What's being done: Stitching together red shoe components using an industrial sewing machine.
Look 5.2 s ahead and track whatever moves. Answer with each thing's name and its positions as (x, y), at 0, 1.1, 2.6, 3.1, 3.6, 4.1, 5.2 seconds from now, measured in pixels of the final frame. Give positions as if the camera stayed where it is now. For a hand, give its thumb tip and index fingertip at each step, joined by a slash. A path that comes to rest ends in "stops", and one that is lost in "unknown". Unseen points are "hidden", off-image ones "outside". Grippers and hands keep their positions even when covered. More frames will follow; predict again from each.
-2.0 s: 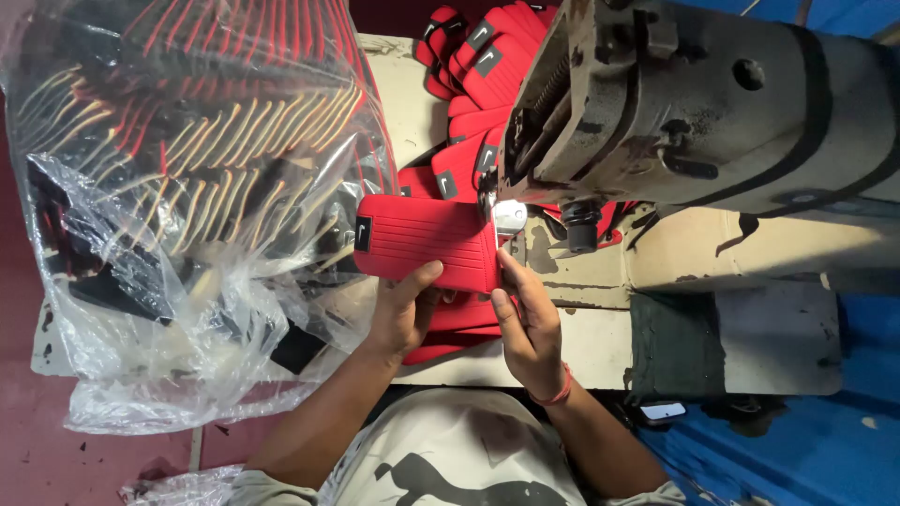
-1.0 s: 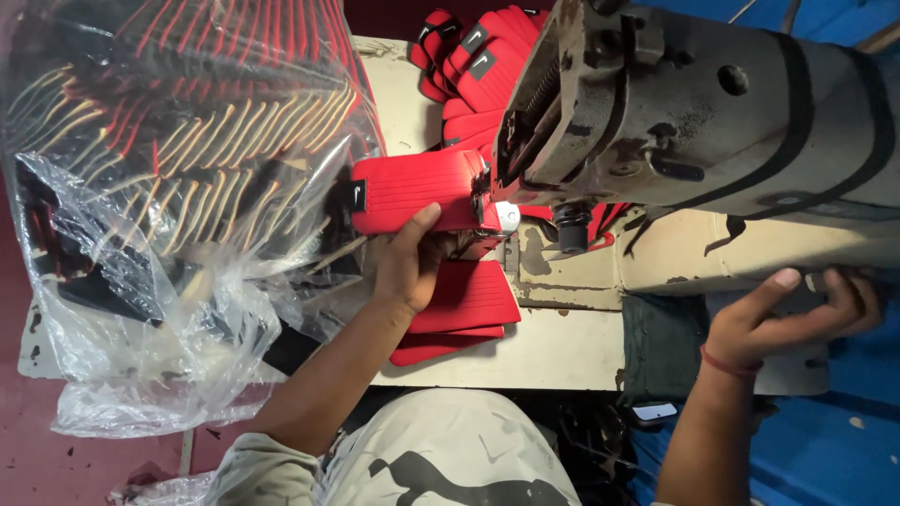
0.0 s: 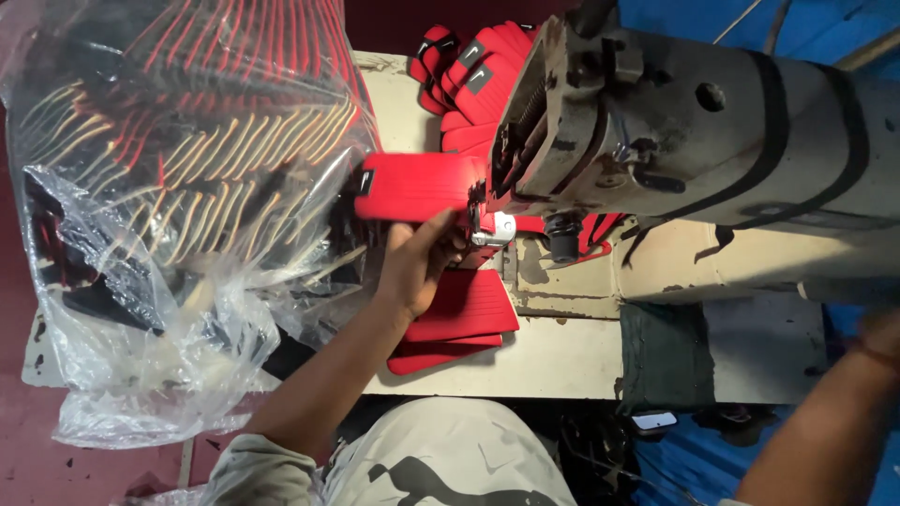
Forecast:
red ribbed shoe strap with black logo tag: (419, 187) (444, 162) (444, 162) (444, 162) (450, 154) (441, 123) (434, 155)
red ribbed shoe strap with black logo tag: (461, 304) (475, 317) (407, 204) (412, 204) (415, 184) (415, 184) (409, 278)
red-handled thread snips: (584, 256) (584, 256) (584, 256) (584, 256) (570, 280) hidden (554, 267)
left hand: (447, 214)/(460, 225) (514, 397)/(510, 371) (447, 227)/(449, 219) (452, 244)/(451, 239) (425, 191)/(441, 193) (437, 182)/(433, 168) (363, 342)/(349, 303)
right hand: (861, 317)/(881, 302) (533, 323)/(535, 304) (492, 288)/(485, 252) (568, 284)/(575, 258) (572, 287)/(582, 275) (563, 221)/(568, 220) (503, 322)/(502, 286)

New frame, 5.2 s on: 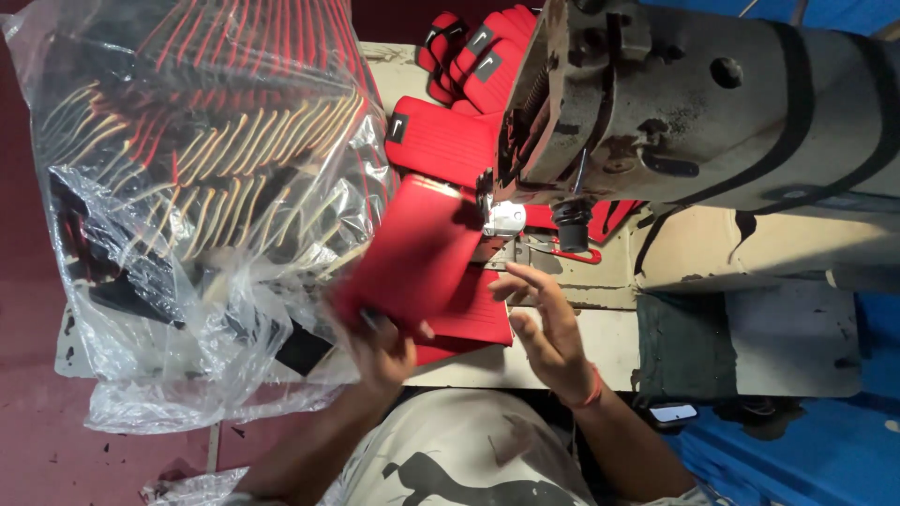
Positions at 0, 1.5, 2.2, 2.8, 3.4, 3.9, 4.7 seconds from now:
red ribbed shoe strap with black logo tag: (413, 260) (449, 278) (474, 288) (545, 262) (533, 230) (527, 205) (516, 187)
left hand: (372, 327)/(358, 289) (433, 238)/(431, 210) (441, 227)/(455, 208) (479, 268)/(477, 247) (474, 220)/(473, 198) (468, 182)/(470, 162) (475, 168)/(473, 182)
right hand: (511, 307)/(510, 270) (498, 301)/(499, 252) (531, 292)/(533, 251) (597, 289)/(620, 243) (589, 257)/(610, 213) (586, 208)/(592, 179) (586, 198)/(586, 187)

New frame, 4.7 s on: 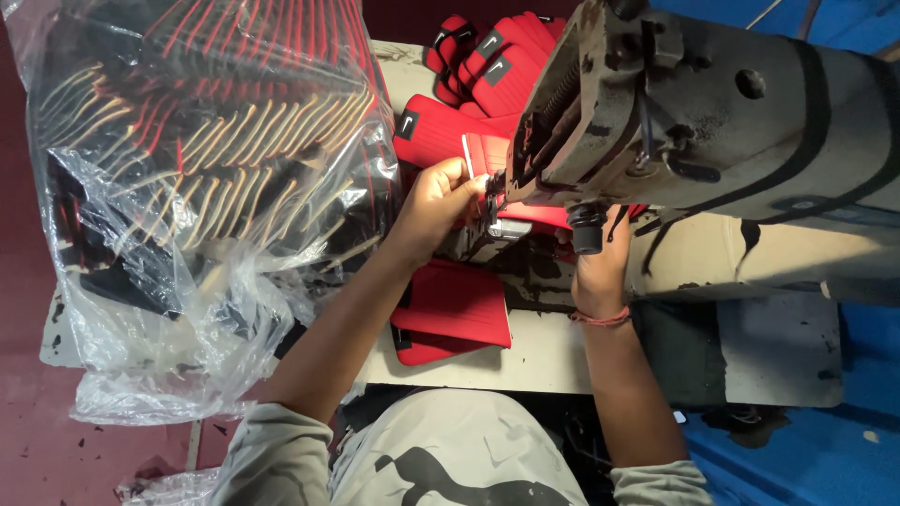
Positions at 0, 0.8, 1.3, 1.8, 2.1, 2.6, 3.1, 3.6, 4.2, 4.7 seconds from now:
red ribbed shoe strap with black logo tag: (527, 200) (458, 183) (423, 214) (424, 246) (428, 237) (431, 245) (430, 240) (426, 213) (432, 177) (420, 188)
left hand: (483, 178)/(480, 191) (457, 221)/(467, 215) (440, 251)/(430, 212) (452, 280)/(450, 242) (453, 264)/(454, 238) (459, 275)/(461, 247) (462, 265)/(455, 237) (458, 243)/(449, 213) (460, 198)/(462, 181) (408, 206)/(405, 196)
right hand: (590, 212)/(590, 201) (507, 296)/(509, 275) (512, 310)/(516, 284) (492, 313)/(501, 276) (495, 303)/(501, 269) (498, 310)/(503, 274) (506, 300)/(509, 263) (500, 291)/(505, 249) (493, 291)/(499, 245) (494, 313)/(495, 285)

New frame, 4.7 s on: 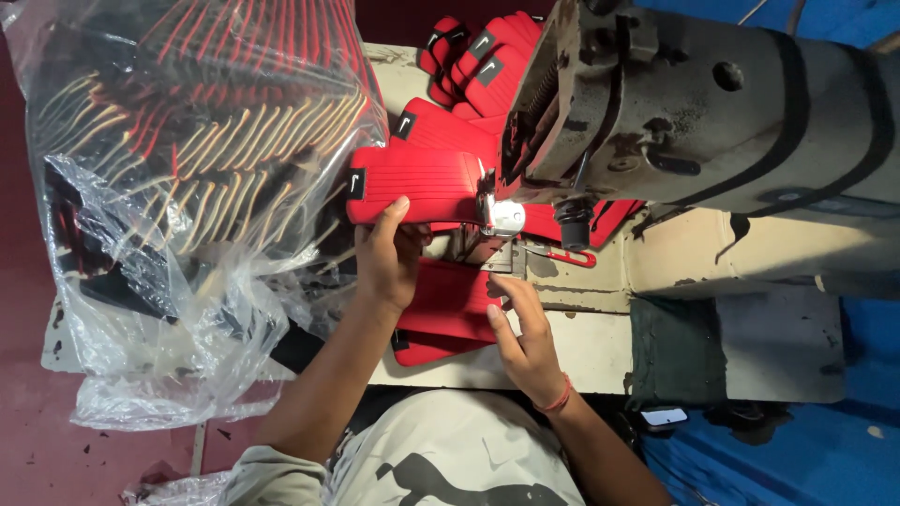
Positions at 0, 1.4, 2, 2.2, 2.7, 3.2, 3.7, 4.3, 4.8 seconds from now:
red ribbed shoe strap with black logo tag: (416, 186) (475, 292) (537, 278) (538, 274) (547, 267) (542, 238) (536, 214) (455, 174) (452, 176)
left hand: (404, 203)/(401, 194) (403, 375)/(436, 332) (485, 251)/(482, 224) (486, 247)/(483, 222) (478, 256)/(477, 241) (475, 223)/(465, 218) (472, 191)/(459, 188) (462, 216)/(472, 211) (458, 225)/(465, 225)
right hand: (492, 309)/(492, 281) (504, 326)/(515, 262) (581, 308)/(606, 264) (581, 302)/(602, 259) (590, 292)/(611, 246) (590, 254)/(609, 209) (593, 218)/(597, 187) (553, 257)/(563, 228) (466, 310)/(476, 280)

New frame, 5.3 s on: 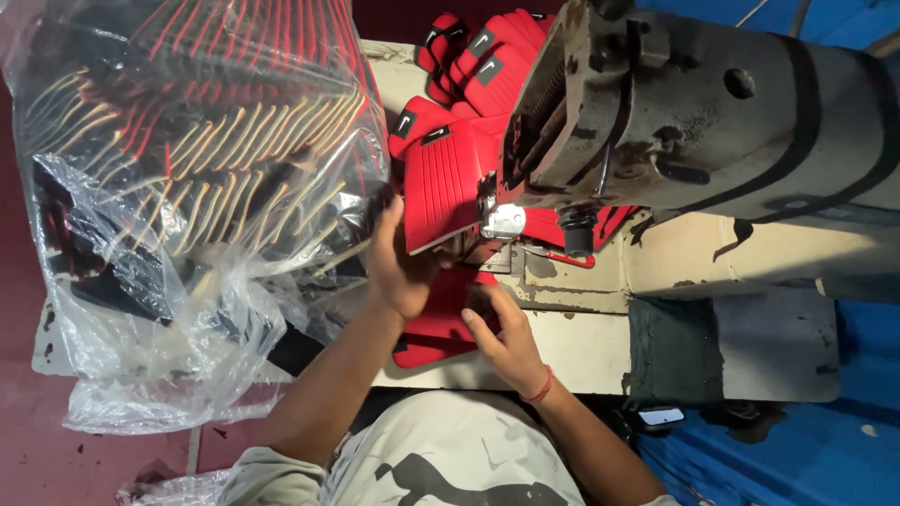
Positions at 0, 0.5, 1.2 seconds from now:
red ribbed shoe strap with black logo tag: (447, 186) (429, 251) (423, 234)
left hand: (397, 201)/(434, 198) (462, 271)/(452, 242) (449, 256)/(440, 233)
right hand: (466, 313)/(472, 289) (514, 298)/(521, 260) (519, 302)/(531, 267)

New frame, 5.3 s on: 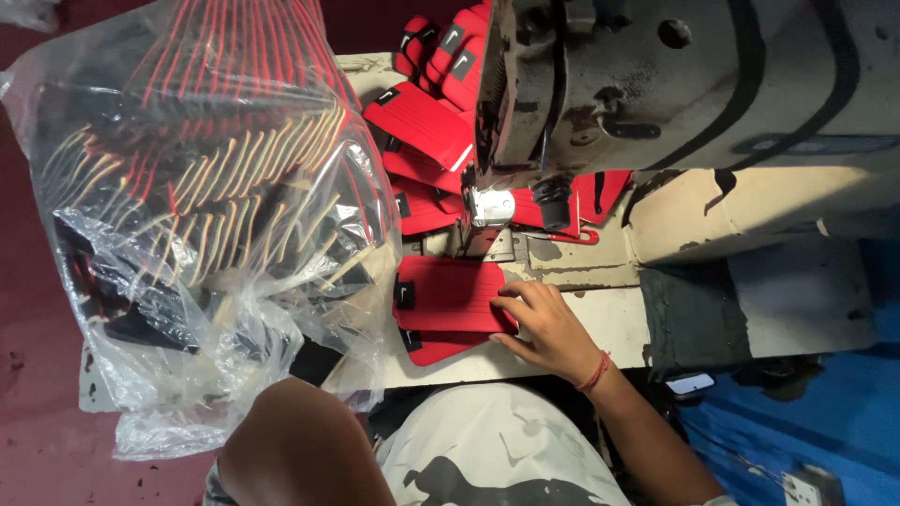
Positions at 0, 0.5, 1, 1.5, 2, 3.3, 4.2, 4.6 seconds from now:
red ribbed shoe strap with black logo tag: (420, 124) (420, 124) (420, 124) (420, 124) (420, 124) (420, 124) (419, 104) (417, 116)
red ribbed shoe strap with black logo tag: (451, 294) (451, 294) (448, 289) (394, 247) (387, 202) (395, 196) (393, 182) (393, 182)
red-handled thread snips: (565, 235) (565, 235) (565, 235) (565, 235) (565, 235) (567, 270) hidden hidden
right hand: (495, 340)/(496, 303) (496, 338)/(496, 306) (512, 306)/(512, 290) (465, 272)/(460, 266) (492, 295)/(491, 282) (577, 285)/(582, 278) (538, 203)/(536, 202) (525, 215)/(513, 202)

